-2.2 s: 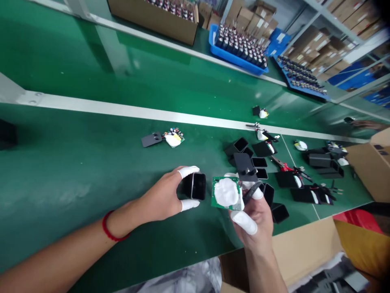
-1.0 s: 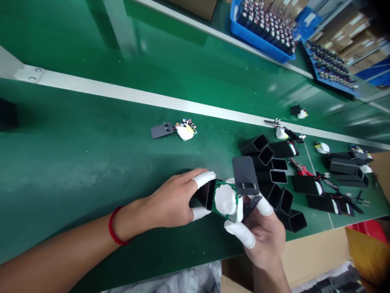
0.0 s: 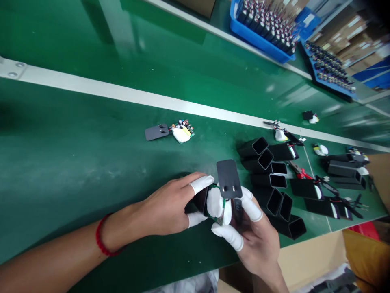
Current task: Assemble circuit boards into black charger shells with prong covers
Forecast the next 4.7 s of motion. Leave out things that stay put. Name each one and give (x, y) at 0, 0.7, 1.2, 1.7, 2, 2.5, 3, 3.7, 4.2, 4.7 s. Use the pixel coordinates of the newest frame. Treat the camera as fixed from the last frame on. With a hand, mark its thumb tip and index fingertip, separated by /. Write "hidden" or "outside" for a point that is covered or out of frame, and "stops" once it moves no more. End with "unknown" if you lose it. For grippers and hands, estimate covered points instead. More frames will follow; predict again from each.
black charger shell: (200, 201) (201, 200) (200, 199) (201, 198) (202, 197) (203, 196) (206, 197) (208, 203) (204, 195) (213, 198)
circuit board with prong cover: (216, 203) (215, 202) (211, 199) (209, 199) (212, 200) (214, 197) (214, 199) (212, 203) (210, 196) (219, 199)
black tweezers: (238, 212) (234, 212) (233, 202) (222, 192) (224, 189) (224, 202) (269, 229) (291, 234) (273, 235) (259, 235)
left hand: (205, 213)/(216, 181) (206, 212)/(216, 183) (207, 212)/(215, 189) (205, 211)/(207, 194) (205, 209)/(206, 191) (204, 208)/(206, 195) (196, 206)/(199, 200) (194, 204)/(200, 198) (193, 203)/(192, 199) (198, 209)/(193, 207)
right hand: (216, 227)/(236, 192) (213, 224)/(232, 192) (214, 209)/(225, 184) (213, 199)/(214, 183) (216, 192)/(214, 182) (209, 207)/(217, 180) (282, 209)/(265, 198) (314, 233)/(281, 221) (226, 219)/(219, 190) (226, 221)/(256, 191)

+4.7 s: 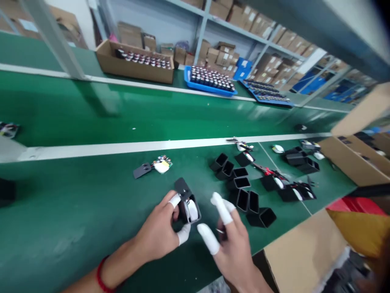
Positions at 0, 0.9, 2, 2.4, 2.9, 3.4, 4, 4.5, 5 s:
black charger shell: (188, 210) (273, 184) (247, 153) stops
circuit board with prong cover: (192, 210) (277, 183) (253, 151) stops
red-handled pliers: (266, 171) (266, 171) (258, 169) (293, 145) outside hidden hidden hidden hidden
black shell with board inside: (272, 182) (272, 182) (272, 182) (272, 182) (272, 182) (272, 182) (271, 154) hidden hidden
pair of black shells with boards inside: (297, 192) (297, 192) (297, 192) (297, 192) (297, 192) (297, 192) (297, 192) (297, 192) (295, 181)
left hand: (182, 226)/(175, 224) (230, 187)/(227, 174) (248, 157)/(247, 145) (243, 155)/(241, 142) unknown
right hand: (201, 226)/(213, 195) (272, 184)/(273, 177) (267, 164)/(267, 160) (311, 143)/(310, 143) outside (333, 100)/(342, 107) (272, 153)/(275, 150) (306, 180)/(320, 171) (287, 183)/(308, 176)

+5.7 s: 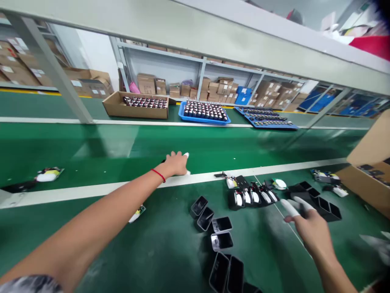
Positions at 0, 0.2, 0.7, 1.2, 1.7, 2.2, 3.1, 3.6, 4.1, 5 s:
black charger shell: (219, 272) (219, 272) (219, 272) (219, 272) (179, 274) (158, 281) (159, 287) stops
circuit board with prong cover: (176, 165) (188, 165) (233, 228) outside outside (199, 277) (194, 292) outside (182, 292) (175, 289)
left hand: (191, 169)/(190, 161) (185, 167)/(184, 161) (216, 233)/(227, 217) (251, 289)/(237, 266) outside/(182, 273) outside/(166, 261) outside/(166, 259) outside/(167, 259) outside/(167, 259) outside/(166, 263)
right hand: (289, 212)/(292, 202) (291, 216)/(296, 209) (233, 264)/(232, 223) outside outside outside/(169, 269) outside/(166, 267) outside/(167, 263) outside/(165, 265) outside/(168, 260)

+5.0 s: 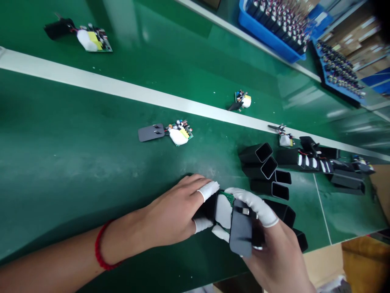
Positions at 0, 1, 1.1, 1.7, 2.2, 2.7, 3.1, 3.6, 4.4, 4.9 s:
black tweezers: (258, 239) (227, 254) (228, 254) (223, 250) (268, 256) outside (373, 222) (356, 213) outside hidden
black charger shell: (209, 207) (207, 205) (207, 205) (210, 205) (222, 204) outside (347, 198) (320, 178) stops
circuit board with prong cover: (224, 211) (222, 214) (223, 212) (222, 210) (231, 208) outside (365, 204) (333, 181) stops
circuit board with prong cover: (93, 40) (93, 40) (93, 40) (93, 40) (93, 40) (93, 40) (93, 40) (235, 86) hidden outside
left hand: (206, 215)/(216, 191) (212, 216)/(220, 190) (211, 216)/(219, 190) (214, 216)/(222, 191) (218, 214)/(225, 187) (311, 240)/(315, 200) (224, 125)/(216, 114) (234, 90)/(231, 80) unknown
right hand: (232, 224)/(235, 193) (218, 214)/(222, 192) (217, 211)/(220, 191) (228, 204)/(226, 202) (237, 241)/(246, 207) outside (345, 202)/(340, 208) (347, 203)/(348, 201) unknown

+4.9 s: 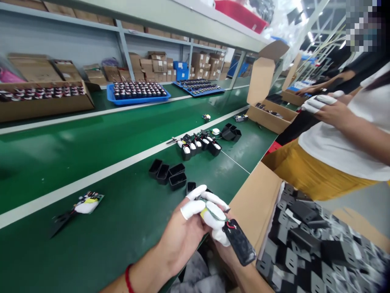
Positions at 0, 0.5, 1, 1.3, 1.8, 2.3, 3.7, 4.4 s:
black tweezers: hidden hidden hidden (250, 254) (238, 260) (157, 268) (143, 223) (145, 226)
black charger shell: (209, 202) (209, 202) (210, 199) (211, 197) (186, 219) (144, 237) (137, 240) (140, 240)
circuit board with prong cover: (213, 214) (232, 218) (238, 216) (256, 206) (226, 218) (44, 268) (67, 255) (69, 252)
left hand: (209, 203)/(212, 194) (223, 210)/(219, 191) unknown
right hand: (215, 226)/(208, 201) (232, 239)/(224, 209) (241, 235)/(234, 208) (263, 212)/(254, 214) (260, 211)/(244, 200) (171, 212)/(157, 216) (138, 252)/(128, 223) (144, 254)/(127, 223)

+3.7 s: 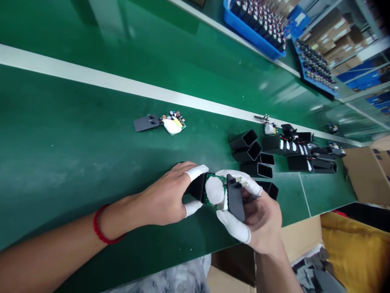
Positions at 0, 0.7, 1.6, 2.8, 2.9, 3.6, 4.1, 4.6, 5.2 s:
black tweezers: (251, 198) (252, 202) (250, 208) (247, 206) (249, 206) (250, 204) (246, 208) (244, 212) (238, 201)

